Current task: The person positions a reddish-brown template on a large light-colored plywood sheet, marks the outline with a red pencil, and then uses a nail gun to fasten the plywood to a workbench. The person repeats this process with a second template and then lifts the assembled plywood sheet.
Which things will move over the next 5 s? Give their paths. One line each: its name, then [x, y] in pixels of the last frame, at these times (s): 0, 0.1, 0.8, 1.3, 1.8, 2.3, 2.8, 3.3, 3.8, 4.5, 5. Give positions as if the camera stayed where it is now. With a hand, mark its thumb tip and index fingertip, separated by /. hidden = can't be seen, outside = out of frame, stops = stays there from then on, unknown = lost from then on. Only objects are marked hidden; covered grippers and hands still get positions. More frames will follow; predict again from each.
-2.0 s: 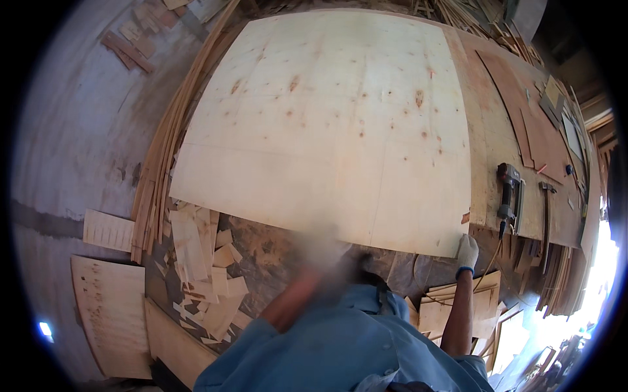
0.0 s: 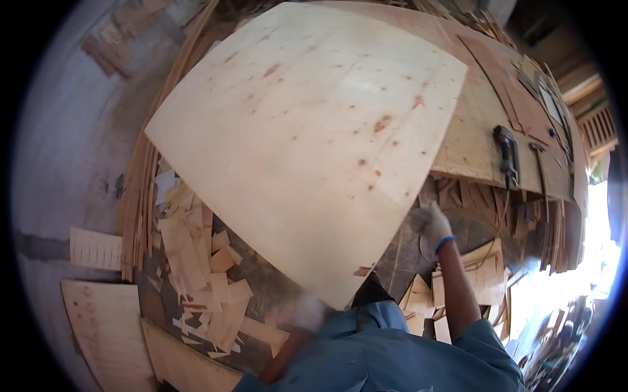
large light-colored plywood sheet: [312, 113] [302, 119] [259, 137] [242, 145] [262, 141] [251, 149] [248, 181] [260, 200] [248, 203] [188, 249] [112, 353]
left hand: [319, 296]/[321, 293] [313, 295]/[320, 293] [196, 297]/[199, 294] [194, 278]/[202, 269] [191, 272]/[196, 267] [170, 263]/[174, 257] [158, 277]/[160, 272] [174, 295]/[179, 290] [154, 274]/[161, 271] [122, 295]/[127, 289] [66, 273]/[70, 265]
right hand: [430, 203]/[416, 211] [440, 168]/[421, 174] [340, 228]/[330, 226] [339, 243]/[330, 236] [404, 247]/[394, 238] [366, 286]/[364, 276] [343, 322]/[347, 314] [329, 344]/[323, 332] [302, 351]/[297, 338] outside/[318, 384] outside

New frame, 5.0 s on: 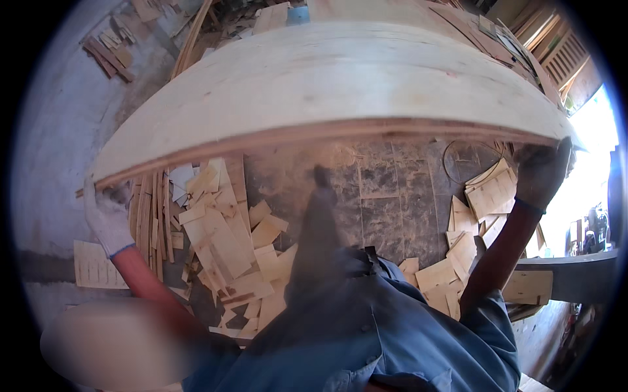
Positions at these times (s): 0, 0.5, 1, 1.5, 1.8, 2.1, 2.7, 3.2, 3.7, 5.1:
large light-colored plywood sheet: [336, 69] [369, 69] [339, 108] [341, 120] [327, 117] [322, 127] [323, 122] [323, 122] [324, 122] [331, 126]
left hand: [87, 182]/[98, 173] [84, 179]/[99, 174] [203, 243]/[206, 238] [269, 264]/[274, 256] [221, 259]/[222, 253] [224, 255]/[226, 250] [222, 260]/[227, 255] [227, 256]/[229, 251] [223, 245]/[226, 242] [242, 260]/[250, 255]
right hand: [564, 141]/[542, 130] [568, 128]/[544, 117] [480, 203]/[468, 197] [476, 201]/[466, 199] [467, 219]/[455, 217] [437, 230]/[424, 227] [450, 229]/[437, 221] [451, 226]/[438, 219] [420, 232]/[413, 228] [464, 221]/[450, 219]

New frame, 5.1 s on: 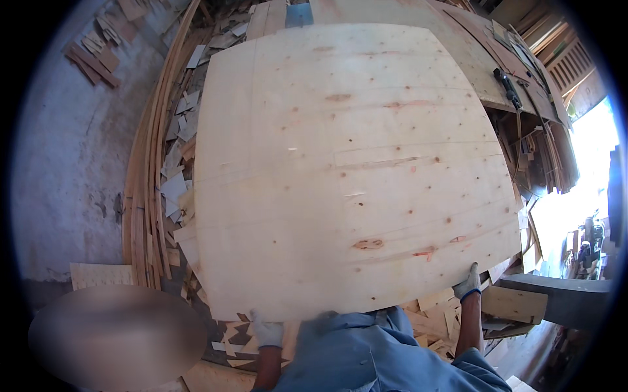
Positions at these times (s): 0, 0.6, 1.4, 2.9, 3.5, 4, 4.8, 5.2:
large light-colored plywood sheet: [343, 159] [342, 156] [337, 151] [331, 149] [332, 149] [329, 146] [328, 136] [327, 132]
left hand: [250, 310]/[257, 301] [238, 309]/[242, 300] [210, 298]/[217, 292] [229, 302]/[236, 294] [236, 300]/[244, 294] [229, 297]/[239, 291] [234, 287]/[241, 278] [229, 280]/[239, 273]
right hand: [474, 263]/[460, 258] [470, 268]/[457, 263] [464, 278]/[449, 272] [466, 264]/[452, 260] [465, 267]/[451, 263] [465, 262]/[450, 258] [465, 249]/[451, 246] [466, 245]/[452, 242]

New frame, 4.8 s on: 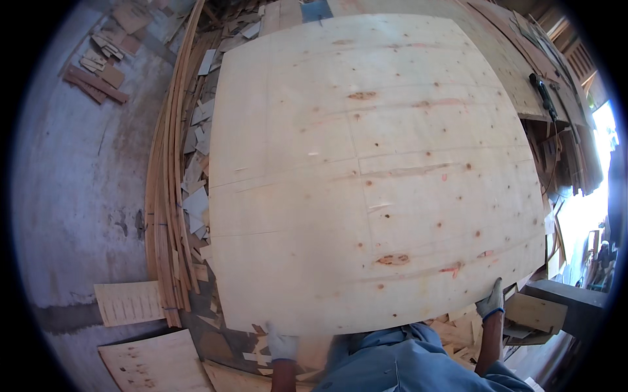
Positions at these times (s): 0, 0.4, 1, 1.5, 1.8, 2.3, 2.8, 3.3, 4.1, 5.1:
large light-colored plywood sheet: [367, 162] [366, 157] [364, 138] [360, 122] [357, 109] [358, 104] [355, 103] [356, 103] [349, 84] [341, 80]
left hand: [274, 324]/[280, 315] [269, 319]/[278, 310] [263, 296]/[274, 288] [260, 277]/[263, 272] [256, 259]/[261, 255] [262, 256]/[269, 248] [266, 254]/[273, 245] [261, 252]/[270, 245] [254, 221]/[263, 217] [243, 216]/[263, 212]
right hand: [500, 277]/[487, 272] [500, 273]/[488, 268] [503, 252]/[491, 248] [501, 236]/[489, 230] [495, 220]/[484, 216] [489, 225]/[478, 218] [482, 222]/[470, 213] [484, 218]/[470, 210] [478, 192]/[465, 186] [495, 189]/[479, 185]

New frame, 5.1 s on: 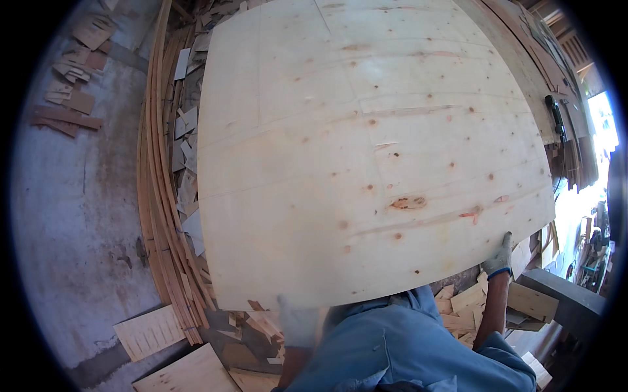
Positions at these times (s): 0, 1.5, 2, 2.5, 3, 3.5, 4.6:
large light-colored plywood sheet: [365, 120] [362, 108] [366, 106] [368, 104] [369, 105] [368, 98] [370, 93]
left hand: [281, 295]/[299, 286] [283, 269]/[293, 258] [291, 261]/[296, 252] [284, 265]/[292, 256] [281, 265]/[288, 255] [296, 255]/[303, 244] [288, 267]/[294, 257]
right hand: [508, 233]/[494, 225] [498, 212]/[484, 206] [491, 210]/[479, 201] [498, 210]/[487, 202] [499, 207]/[485, 199] [491, 197]/[480, 190] [505, 200]/[494, 194]

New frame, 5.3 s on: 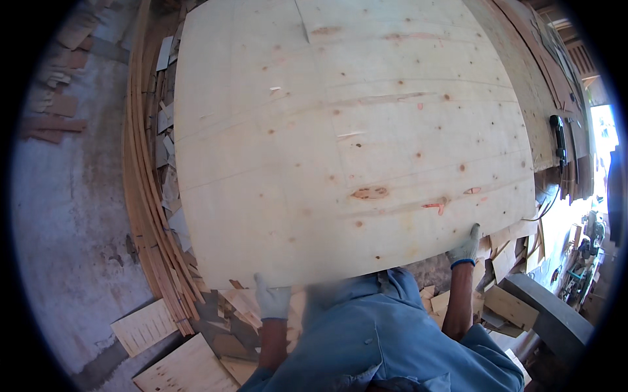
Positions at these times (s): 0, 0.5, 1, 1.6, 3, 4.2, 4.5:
large light-colored plywood sheet: [341, 109] [342, 103] [340, 98] [338, 89] [327, 72] [323, 63] [323, 59]
left hand: [256, 274]/[265, 264] [254, 271]/[263, 260] [251, 265]/[259, 254] [245, 252]/[252, 243] [235, 227]/[247, 220] [236, 204]/[249, 197] [236, 197]/[249, 193]
right hand: [476, 225]/[463, 214] [476, 224]/[463, 213] [475, 217]/[463, 205] [474, 205]/[462, 193] [472, 183]/[458, 174] [474, 156]/[460, 149] [474, 147]/[460, 142]

